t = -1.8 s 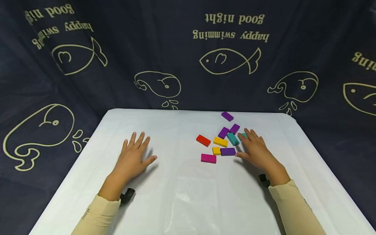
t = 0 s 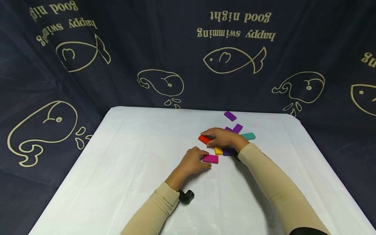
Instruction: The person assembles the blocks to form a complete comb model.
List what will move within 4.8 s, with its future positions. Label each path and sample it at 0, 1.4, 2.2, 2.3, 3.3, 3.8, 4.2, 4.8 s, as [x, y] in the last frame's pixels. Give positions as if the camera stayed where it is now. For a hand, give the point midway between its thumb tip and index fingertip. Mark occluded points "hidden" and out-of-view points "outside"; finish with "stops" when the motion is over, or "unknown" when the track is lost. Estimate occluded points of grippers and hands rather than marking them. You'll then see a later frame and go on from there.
magenta rectangular block: [210, 159] [209, 159] [205, 156] [204, 154] [189, 125] stops
left hand: [210, 161] [210, 161] [207, 158] [205, 156] [189, 124] stops

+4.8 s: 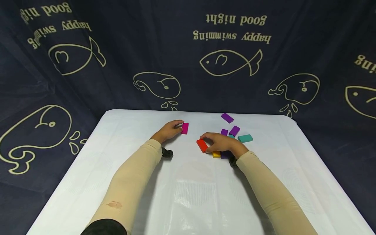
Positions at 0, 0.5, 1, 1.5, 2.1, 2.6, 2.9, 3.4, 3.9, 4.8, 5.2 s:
red rectangular block: [202, 146] [201, 144] [192, 137] [186, 137] stops
right hand: [203, 146] [202, 144] [193, 138] [187, 137] [186, 137] [186, 138] [186, 138] [186, 138] [187, 138] [194, 134] [212, 140]

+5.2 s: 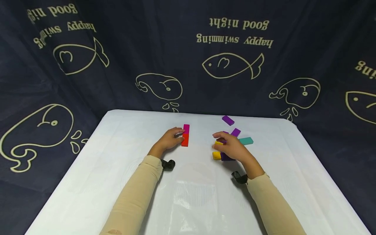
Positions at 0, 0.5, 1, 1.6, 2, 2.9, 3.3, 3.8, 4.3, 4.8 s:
purple rectangular block: [227, 157] [228, 157] [227, 160] [226, 165] [226, 166] [224, 166] [211, 157] [194, 150] [185, 150] [184, 152]
right hand: [213, 142] [229, 152] [229, 158] [227, 164] [227, 167] [226, 166] [212, 158] [195, 151] [187, 150] [186, 151]

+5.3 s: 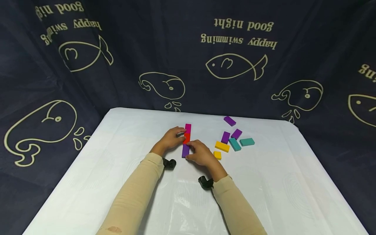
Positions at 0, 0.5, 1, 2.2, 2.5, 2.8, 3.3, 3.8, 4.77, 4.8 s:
small yellow square block: [217, 155] [217, 155] [217, 155] [217, 155] [217, 155] [217, 155] [218, 155] [218, 155] [207, 154] [205, 154]
left hand: [185, 134] [185, 134] [185, 133] [185, 150] stops
right hand: [186, 151] [185, 152] [188, 150] [212, 143] [221, 146] [222, 150] [220, 155] [222, 157] [210, 155] [209, 155]

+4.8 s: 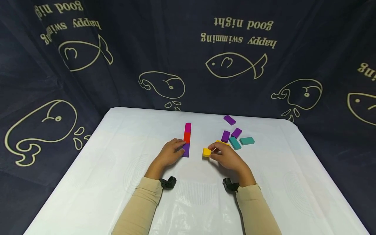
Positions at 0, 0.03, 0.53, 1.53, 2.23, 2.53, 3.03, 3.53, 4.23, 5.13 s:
small yellow square block: [207, 153] [206, 153] [192, 156] [184, 160] stops
right hand: [210, 154] [209, 154] [195, 156] [187, 161] [187, 161] [190, 157] [216, 146] [224, 146] [224, 148] [220, 150]

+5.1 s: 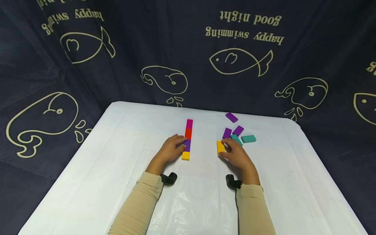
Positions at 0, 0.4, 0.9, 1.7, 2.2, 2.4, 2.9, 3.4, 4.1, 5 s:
long yellow rectangular block: [221, 148] [221, 148] [219, 148] [199, 147] [194, 152] [190, 156] [187, 163] [185, 165] stops
right hand: [222, 148] [222, 150] [221, 149] [200, 147] [195, 153] [191, 157] [188, 164] [187, 166] [185, 169] [185, 170]

